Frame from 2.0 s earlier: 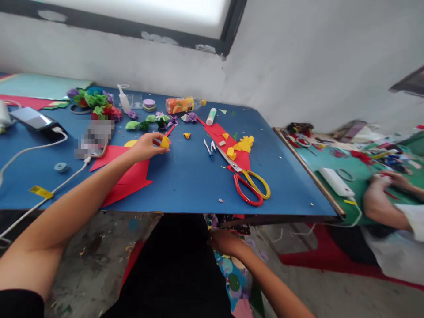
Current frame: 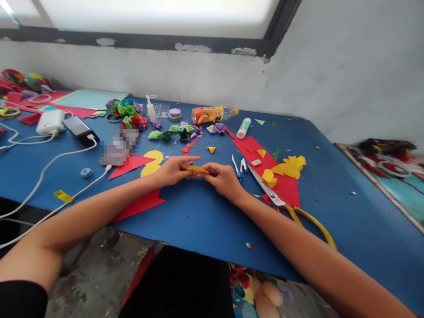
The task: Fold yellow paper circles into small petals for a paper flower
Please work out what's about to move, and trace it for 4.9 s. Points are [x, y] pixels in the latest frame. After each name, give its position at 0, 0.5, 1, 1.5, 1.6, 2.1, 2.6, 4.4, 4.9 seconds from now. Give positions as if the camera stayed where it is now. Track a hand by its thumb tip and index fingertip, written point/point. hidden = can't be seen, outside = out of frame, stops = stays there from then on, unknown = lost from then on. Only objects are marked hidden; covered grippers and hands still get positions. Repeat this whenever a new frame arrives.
left hand: [195, 172]/[201, 158] [198, 164]/[202, 160] [197, 166]/[201, 162] [199, 167]/[201, 167] [198, 165]/[202, 166] [199, 164]/[201, 162] [200, 165]/[201, 164] [193, 157]/[200, 156] [198, 172]/[202, 158]
right hand: [198, 173]/[197, 172] [204, 165]/[201, 162] [201, 169]/[201, 155] [204, 165]/[201, 163] [205, 165]/[200, 165] [201, 171]/[195, 167] [200, 165]/[205, 155] unknown

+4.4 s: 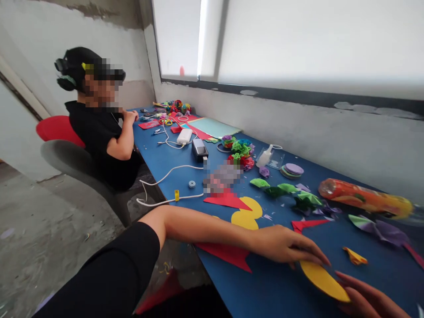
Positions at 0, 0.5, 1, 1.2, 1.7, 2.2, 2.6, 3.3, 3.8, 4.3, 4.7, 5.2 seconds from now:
yellow paper circle: [323, 280] [328, 282] [328, 284] [317, 288] [336, 291] [333, 287] [331, 285] [320, 281] [323, 300] [321, 296] [322, 295] [321, 289]
left hand: [319, 261]/[328, 264] [326, 295]/[336, 273] [328, 279]/[326, 276] [326, 275]/[312, 277] [321, 282]/[315, 277] [325, 286]/[329, 276] [323, 284]/[333, 278] [320, 268]/[329, 271] [322, 287]/[344, 282] [312, 278]/[342, 279] [323, 278]/[332, 283] [340, 282]/[334, 283]

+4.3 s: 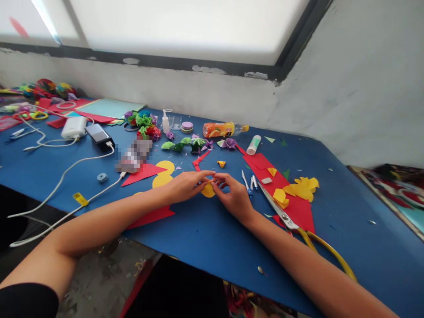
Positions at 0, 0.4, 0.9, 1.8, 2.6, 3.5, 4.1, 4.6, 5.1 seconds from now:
yellow paper circle: [209, 190] [207, 189] [205, 186] [206, 185] [208, 188] [210, 190] [213, 180] [212, 176] [212, 175]
left hand: [204, 184]/[214, 174] [206, 179]/[211, 179] [209, 175]/[210, 178] [211, 180]/[213, 177] [211, 180]/[209, 178] [209, 183]/[210, 184] [208, 180]/[213, 178] [208, 179]/[211, 175] [206, 178]/[210, 175]
right hand: [213, 182]/[212, 176] [217, 183]/[212, 180] [210, 185]/[204, 181] [208, 184]/[205, 187] [212, 184]/[208, 186] [213, 186]/[211, 191] [212, 182]/[213, 180] unknown

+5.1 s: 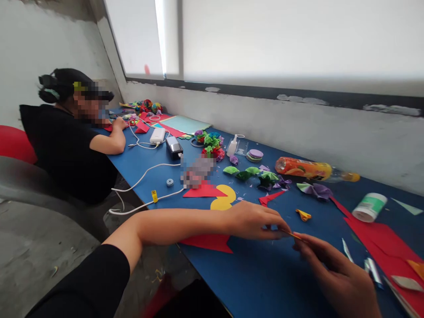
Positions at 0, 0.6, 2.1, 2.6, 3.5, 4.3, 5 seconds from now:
yellow paper circle: [295, 236] [286, 241] [273, 255] [272, 257] [271, 257] [271, 257] [276, 255]
left hand: [286, 235]/[288, 233] [290, 238]/[287, 233] [273, 248]/[271, 249] [267, 245]/[269, 249] [262, 250]/[266, 252] [277, 253]/[272, 251] [279, 249]/[278, 251]
right hand: [296, 241]/[292, 235] [294, 245]/[287, 242] [281, 252]/[276, 248] [283, 253]/[276, 253] [296, 257]/[278, 258] [285, 255]/[281, 254] [292, 255]/[286, 255]

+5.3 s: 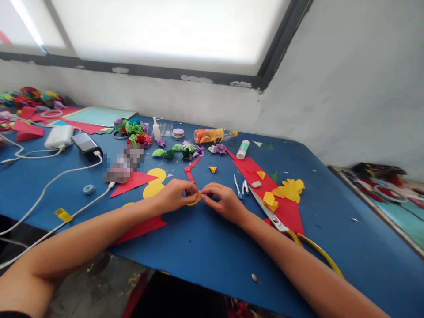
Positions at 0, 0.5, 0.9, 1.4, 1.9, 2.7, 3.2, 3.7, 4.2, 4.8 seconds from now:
yellow paper circle: [195, 200] [200, 195] [200, 198] [204, 191] [203, 193] [200, 197] [199, 188] [197, 206] [194, 214] [193, 214]
left hand: [196, 195]/[197, 197] [198, 192]/[199, 192] [200, 195]/[205, 194] [202, 193]/[206, 191] [202, 191]/[203, 192] [203, 196]/[195, 197] [198, 183]/[197, 180] [197, 203]/[197, 202] [193, 210]/[192, 208] [192, 209]/[193, 210]
right hand: [202, 196]/[200, 197] [205, 191]/[204, 193] [205, 196]/[201, 193] [208, 191]/[204, 190] [207, 193]/[201, 191] [201, 196]/[195, 196] [204, 188]/[201, 185] [199, 197]/[195, 191] [197, 207]/[194, 207] [197, 205]/[195, 206]

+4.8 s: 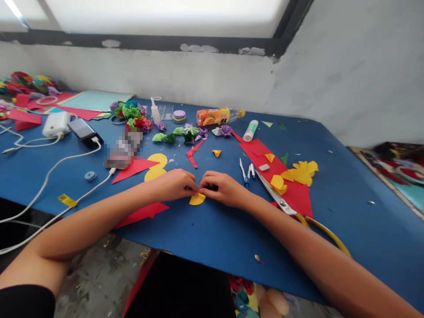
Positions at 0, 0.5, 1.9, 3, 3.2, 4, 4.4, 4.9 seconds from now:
yellow paper circle: [197, 199] [197, 198] [197, 198] [197, 190] [197, 190] [200, 177] stops
left hand: [196, 193]/[197, 194] [195, 193]/[196, 194] [195, 194]/[196, 196] [201, 182]/[201, 186] [200, 182]/[201, 185] [201, 172]/[202, 174] stops
right hand: [201, 189]/[199, 191] [201, 189]/[200, 188] [204, 189]/[200, 193] [204, 183]/[203, 184] [203, 183]/[203, 185] [206, 176]/[205, 177] stops

